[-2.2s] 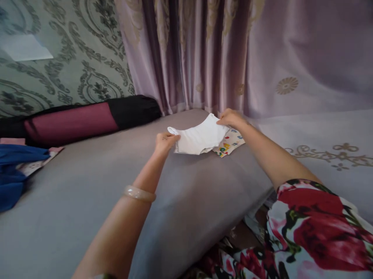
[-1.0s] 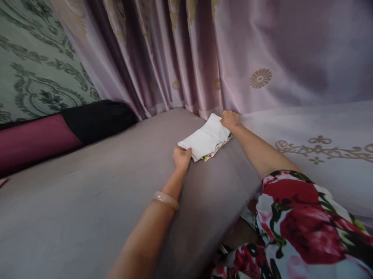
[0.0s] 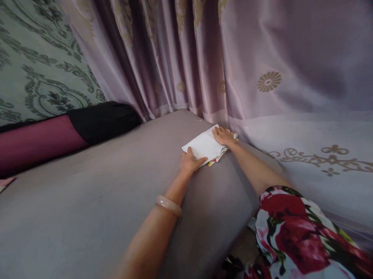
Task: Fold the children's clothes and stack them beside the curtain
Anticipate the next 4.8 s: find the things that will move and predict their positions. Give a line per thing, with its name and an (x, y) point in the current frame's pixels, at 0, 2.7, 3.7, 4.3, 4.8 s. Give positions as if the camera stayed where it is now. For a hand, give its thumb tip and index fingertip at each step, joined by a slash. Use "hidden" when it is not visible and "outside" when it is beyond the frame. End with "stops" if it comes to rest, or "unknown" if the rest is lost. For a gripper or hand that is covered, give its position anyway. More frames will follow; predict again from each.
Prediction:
blue Pepsi T-shirt: outside outside outside outside (46, 187)
left hand: (207, 159)/(191, 149) (78, 204)/(77, 201) outside outside (22, 183)/(24, 191)
right hand: (214, 130)/(215, 128) (147, 164)/(150, 157) (98, 196)/(103, 182) (98, 196)/(103, 183) (94, 194)/(87, 186)

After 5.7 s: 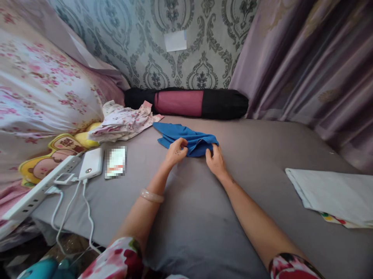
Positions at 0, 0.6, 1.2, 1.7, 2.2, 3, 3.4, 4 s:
blue Pepsi T-shirt: (186, 139) (195, 141) (201, 149) (197, 150) (198, 149) (199, 144) (199, 116) (209, 138)
left hand: (185, 149)/(189, 145) (185, 153)/(191, 149) (190, 143)/(190, 143) (188, 152)/(186, 150) (184, 146)/(184, 145) (171, 125)/(174, 125) (139, 3)/(148, 4) (177, 80)/(181, 82)
right hand: (208, 149)/(208, 142) (228, 144)/(222, 133) (236, 146)/(231, 145) (226, 143)/(225, 145) (224, 149)/(219, 145) (224, 137)/(225, 138) (286, 36)/(286, 44) (252, 90)/(249, 87)

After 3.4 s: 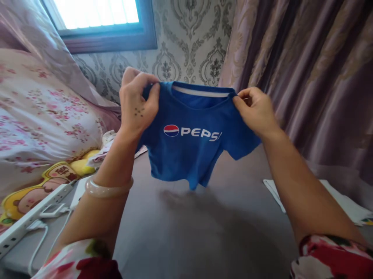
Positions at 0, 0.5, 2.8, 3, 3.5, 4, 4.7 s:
blue Pepsi T-shirt: (189, 139) (198, 156) (201, 141) (200, 143) (197, 158) (193, 194) (194, 202)
left hand: (158, 88)/(161, 87) (173, 116)/(176, 118) (169, 109)/(172, 110) (161, 108)/(164, 108) (137, 91)/(142, 83) (174, 134)/(176, 135) (182, 153)/(180, 153)
right hand: (229, 100)/(231, 102) (222, 122)/(220, 120) (221, 98)/(218, 104) (217, 98)/(212, 101) (257, 83)/(248, 86) (220, 131)/(218, 133) (207, 152)/(207, 154)

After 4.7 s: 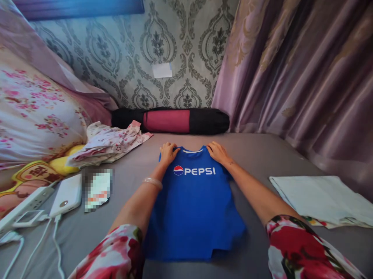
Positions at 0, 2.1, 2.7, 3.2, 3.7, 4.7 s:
blue Pepsi T-shirt: (192, 201) (191, 182) (191, 183) (191, 182) (191, 180) (191, 183)
left hand: (179, 148)/(177, 148) (164, 149)/(159, 149) (163, 145)/(159, 146) (161, 148)/(158, 148) (163, 146)/(162, 150) (171, 142)/(172, 142)
right hand: (208, 147)/(207, 149) (219, 146)/(225, 148) (219, 145)/(220, 146) (226, 146)/(227, 146) (229, 148)/(227, 149) (212, 142)/(210, 143)

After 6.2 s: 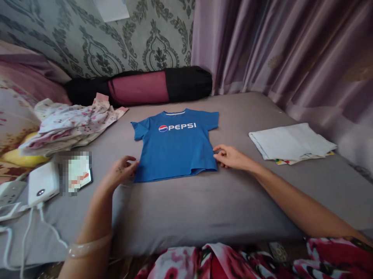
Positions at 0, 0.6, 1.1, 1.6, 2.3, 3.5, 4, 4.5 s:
left hand: (142, 161)/(138, 162) (145, 178)/(145, 167) (142, 181)/(144, 167) (134, 179)/(141, 173) (136, 169)/(136, 171) (168, 140)/(165, 133) (157, 138)/(154, 132) (182, 137)/(178, 130)
right hand: (214, 156)/(212, 152) (213, 167)/(210, 155) (215, 162)/(213, 152) (224, 165)/(216, 167) (219, 162)/(226, 168) (180, 148)/(179, 139) (195, 138)/(196, 130) (194, 123)/(199, 117)

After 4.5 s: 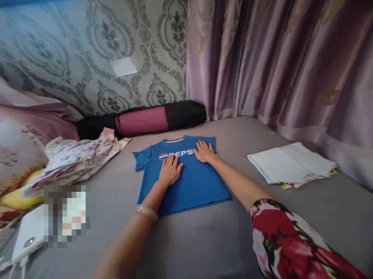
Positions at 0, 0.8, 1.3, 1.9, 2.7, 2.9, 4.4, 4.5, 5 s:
blue Pepsi T-shirt: (183, 174) (183, 174) (175, 174) (174, 173) (179, 175) stops
left hand: (182, 164)/(178, 156) (183, 161)/(178, 158) (214, 148)/(211, 146) (211, 141)/(210, 142) (184, 143)/(183, 145) (188, 141)/(184, 144) (199, 148)/(197, 143) (199, 153)/(197, 146) (197, 148)/(195, 143)
right hand: (193, 149)/(197, 143) (216, 167)/(220, 176) (213, 176)/(224, 186) (215, 190)/(216, 188) (204, 203)/(201, 200) (206, 189)/(201, 185) (207, 195)/(200, 181) (209, 195)/(201, 180) (204, 200)/(196, 188)

